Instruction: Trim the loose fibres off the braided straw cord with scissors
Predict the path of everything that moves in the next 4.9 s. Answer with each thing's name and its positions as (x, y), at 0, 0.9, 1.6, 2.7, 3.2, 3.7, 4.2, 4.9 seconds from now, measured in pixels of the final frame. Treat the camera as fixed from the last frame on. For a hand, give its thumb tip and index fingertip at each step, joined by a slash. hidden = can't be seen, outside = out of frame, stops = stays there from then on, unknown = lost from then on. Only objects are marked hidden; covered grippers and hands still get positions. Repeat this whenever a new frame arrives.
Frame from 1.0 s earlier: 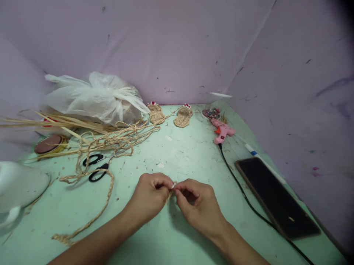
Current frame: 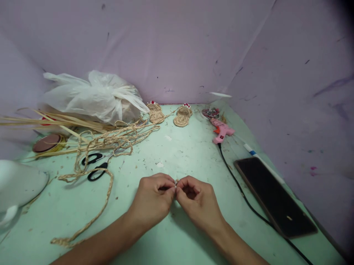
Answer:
small strip of whitish tape: (176, 185) (175, 183) (176, 184) (187, 188) (184, 183) (187, 179) (196, 167) (187, 157)
left hand: (174, 189)/(180, 194) (171, 189)/(178, 197) (173, 188)/(180, 196) (176, 184)/(178, 191) (176, 188)/(177, 195) (173, 187)/(173, 194) (169, 181)/(168, 187) (174, 182)/(175, 186)
right hand: (178, 189)/(177, 194) (178, 189)/(175, 194) (178, 188)/(175, 193) (190, 174)/(190, 177) (185, 185)/(186, 193) (194, 178)/(187, 181) (205, 161)/(203, 170) (174, 187)/(179, 182)

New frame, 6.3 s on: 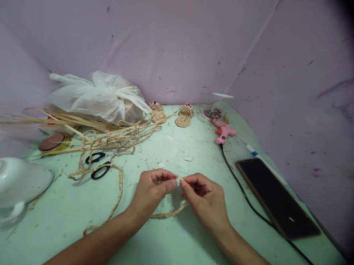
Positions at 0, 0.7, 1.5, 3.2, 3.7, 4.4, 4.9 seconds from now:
braided straw cord: (120, 195) (126, 186) (124, 177) hidden (99, 183) (108, 178) (109, 177)
left hand: (178, 181)/(176, 181) (181, 199)/(176, 193) (174, 178)/(175, 176) unknown
right hand: (181, 183)/(181, 186) (181, 196)/(181, 206) (176, 187)/(178, 192) outside (188, 165)/(180, 153) (190, 165)/(181, 179) (183, 170)/(186, 187)

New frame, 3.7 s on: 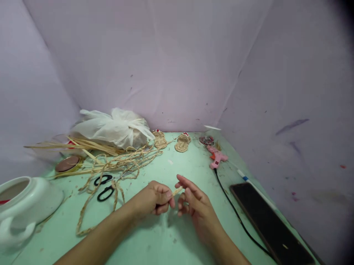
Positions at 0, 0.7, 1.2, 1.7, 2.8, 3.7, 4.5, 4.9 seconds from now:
braided straw cord: (116, 200) (120, 197) (120, 197) (117, 196) (120, 190) (121, 189) stops
black smartphone: (268, 223) (268, 223) (268, 223) (268, 223) (259, 213) (257, 217) (263, 227) (250, 213)
left hand: (176, 194)/(172, 208) (177, 201)/(170, 213) (176, 206)/(170, 218) (172, 201)/(169, 213) (173, 205)/(165, 214) (175, 206)/(165, 214) stops
right hand: (185, 187)/(179, 177) (188, 187)/(181, 201) (182, 192)/(185, 210) (201, 178)/(191, 185) (251, 217)/(270, 205) (252, 224)/(269, 200) (270, 202)/(252, 209) (271, 233)/(248, 192)

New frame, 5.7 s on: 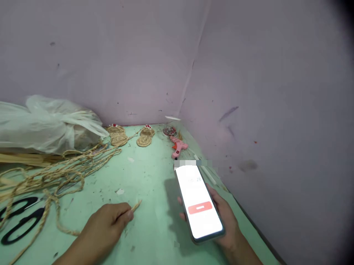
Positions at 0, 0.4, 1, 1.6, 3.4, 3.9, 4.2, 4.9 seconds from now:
braided straw cord: (45, 215) (44, 217) (44, 217) (44, 216) hidden (45, 211) (37, 220) (39, 220)
black smartphone: (199, 201) (204, 196) (210, 194) (211, 191) stops
right hand: (202, 185)/(187, 185) (206, 181)/(192, 184) (224, 175)/(227, 169) (214, 205)/(234, 189) (130, 212)/(135, 193) (126, 209)/(128, 206) (129, 203)/(131, 201) (132, 196)/(133, 199)

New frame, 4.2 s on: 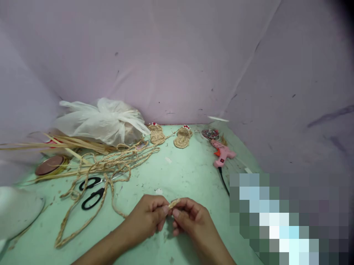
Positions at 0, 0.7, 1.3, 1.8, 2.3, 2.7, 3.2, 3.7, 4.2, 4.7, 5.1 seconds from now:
braided straw cord: (103, 200) (104, 201) (106, 199) (93, 214) (104, 210) (104, 212) (104, 214) (104, 210) (106, 207) stops
left hand: (173, 207)/(168, 220) (175, 211)/(167, 226) (173, 208)/(166, 222) (172, 212)/(166, 225) (168, 213)/(168, 224) (171, 221)/(165, 234) (173, 215)/(173, 222) (165, 210)/(164, 218) (167, 215)/(168, 220) (166, 217)/(173, 201) (165, 213)/(167, 216)
right hand: (172, 209)/(172, 205) (174, 202)/(173, 203) (183, 213)/(176, 193) (180, 211)/(169, 205) (188, 201)/(185, 197) (176, 212)/(174, 204) (173, 217)/(169, 208) (174, 219)/(175, 197) (178, 215)/(174, 210) (180, 213)/(175, 211) (182, 206)/(175, 198)

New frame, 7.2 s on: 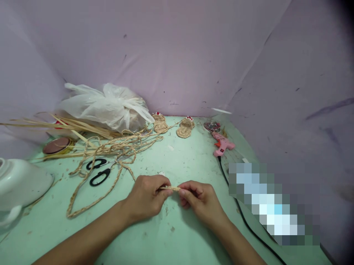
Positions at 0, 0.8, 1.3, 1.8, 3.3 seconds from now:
braided straw cord: (115, 183) (116, 184) (120, 183) (121, 181) (121, 179)
left hand: (170, 191)/(168, 193) (168, 188)/(175, 182) (170, 191)/(177, 183) (174, 192)/(172, 196) (167, 190)/(167, 197)
right hand: (179, 190)/(176, 193) (181, 190)/(174, 191) (184, 189)/(173, 184) (180, 188)/(180, 180) (178, 188)/(178, 195)

